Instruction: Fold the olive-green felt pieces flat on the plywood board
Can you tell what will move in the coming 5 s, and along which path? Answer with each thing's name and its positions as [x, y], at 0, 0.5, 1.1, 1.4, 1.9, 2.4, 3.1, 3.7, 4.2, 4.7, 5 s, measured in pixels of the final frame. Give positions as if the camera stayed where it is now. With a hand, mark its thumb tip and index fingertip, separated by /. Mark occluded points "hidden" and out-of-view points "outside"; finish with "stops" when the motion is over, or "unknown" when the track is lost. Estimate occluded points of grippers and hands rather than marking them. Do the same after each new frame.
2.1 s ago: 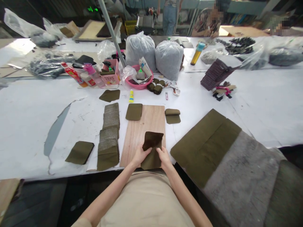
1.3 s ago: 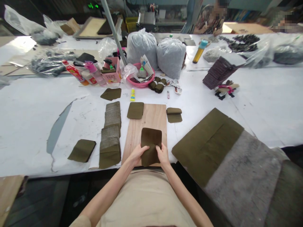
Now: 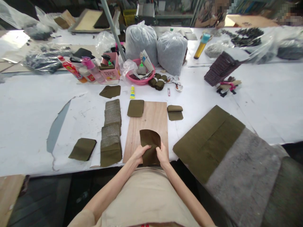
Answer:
olive-green rounded rectangular felt piece: [151, 148] [152, 148] [152, 142] [152, 137] stops
left hand: [152, 147]/[152, 145] [151, 149]/[152, 144] [150, 143]/[150, 137] [150, 139]/[147, 131] [145, 131]/[146, 127] [145, 126]/[147, 126] stops
right hand: [157, 146]/[155, 142] [156, 147]/[154, 144] [157, 142]/[156, 139] [157, 139]/[158, 134] [156, 141]/[154, 136] [155, 144]/[152, 141] [151, 144]/[148, 140] [154, 142]/[151, 137] [150, 140]/[150, 132] stops

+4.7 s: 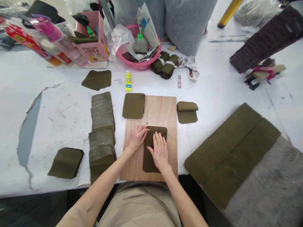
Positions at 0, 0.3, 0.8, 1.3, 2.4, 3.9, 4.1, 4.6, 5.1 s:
right hand: [150, 151]/[154, 139] [151, 153]/[156, 140] [153, 151]/[158, 139] [152, 154]/[158, 142] [144, 159]/[146, 147] [151, 156]/[153, 144] [152, 154]/[153, 142] [153, 149]/[157, 138] [152, 149]/[156, 138]

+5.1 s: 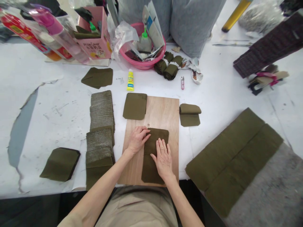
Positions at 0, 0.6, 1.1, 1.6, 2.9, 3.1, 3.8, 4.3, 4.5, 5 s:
left hand: [149, 134]/[150, 132] [149, 134]/[149, 131] [158, 163]/[157, 150] [160, 166]/[157, 150] [159, 165]/[157, 149] [158, 165]/[157, 150] [154, 154]/[152, 140] [155, 150]/[156, 138] [154, 151]/[153, 138] [147, 158]/[148, 152]
right hand: [153, 151]/[157, 140] [151, 152]/[154, 140] [159, 148]/[153, 138] [148, 136]/[146, 124] [160, 127]/[161, 117] [158, 140]/[157, 129] [158, 148]/[162, 137] [160, 148]/[162, 136] [159, 148]/[164, 137] [168, 160]/[167, 153]

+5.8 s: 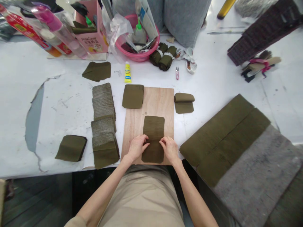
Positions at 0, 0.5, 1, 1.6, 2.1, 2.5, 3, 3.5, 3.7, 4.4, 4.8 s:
left hand: [148, 143]/[148, 141] [146, 141]/[145, 139] [146, 141]/[145, 139] [146, 141]/[146, 138] [146, 140]/[147, 139] [147, 139]/[145, 140] [147, 139]/[145, 140] [147, 139]/[144, 141] [147, 139]/[143, 141] [145, 138]/[143, 140] [156, 139]/[156, 129]

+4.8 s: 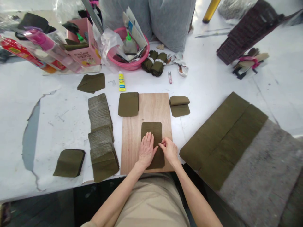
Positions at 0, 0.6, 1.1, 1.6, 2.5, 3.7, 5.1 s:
olive-green rounded rectangular felt piece: [153, 144] [152, 145] [153, 145] [153, 146] [152, 146] [199, 156] [274, 142]
left hand: [155, 145]/[154, 135] [155, 147]/[154, 135] [155, 148]/[150, 134] [149, 137]/[149, 131] [149, 137]/[147, 133] unknown
right hand: [161, 143]/[163, 144] [155, 144]/[155, 133] [155, 144]/[158, 132] [159, 135]/[158, 129] [158, 146]/[160, 146] [208, 157]/[208, 159] [291, 145]/[284, 145]

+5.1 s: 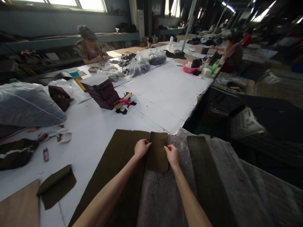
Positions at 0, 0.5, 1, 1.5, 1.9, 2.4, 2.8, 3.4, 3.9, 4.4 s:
left hand: [150, 143]/[148, 146] [150, 143]/[148, 146] [150, 143]/[147, 146] [150, 143]/[147, 145] [150, 143]/[146, 143] [154, 141]/[155, 134] [156, 143]/[156, 135] [150, 146]/[149, 146] [151, 147]/[150, 145] [151, 147]/[152, 145]
right hand: [166, 146]/[165, 149] [165, 146]/[165, 148] [165, 147]/[166, 148] [165, 147]/[168, 144] [166, 147]/[168, 142] [163, 148]/[163, 141] [161, 150]/[163, 141] [162, 148]/[163, 147] [162, 149]/[162, 146] [161, 149]/[161, 149]

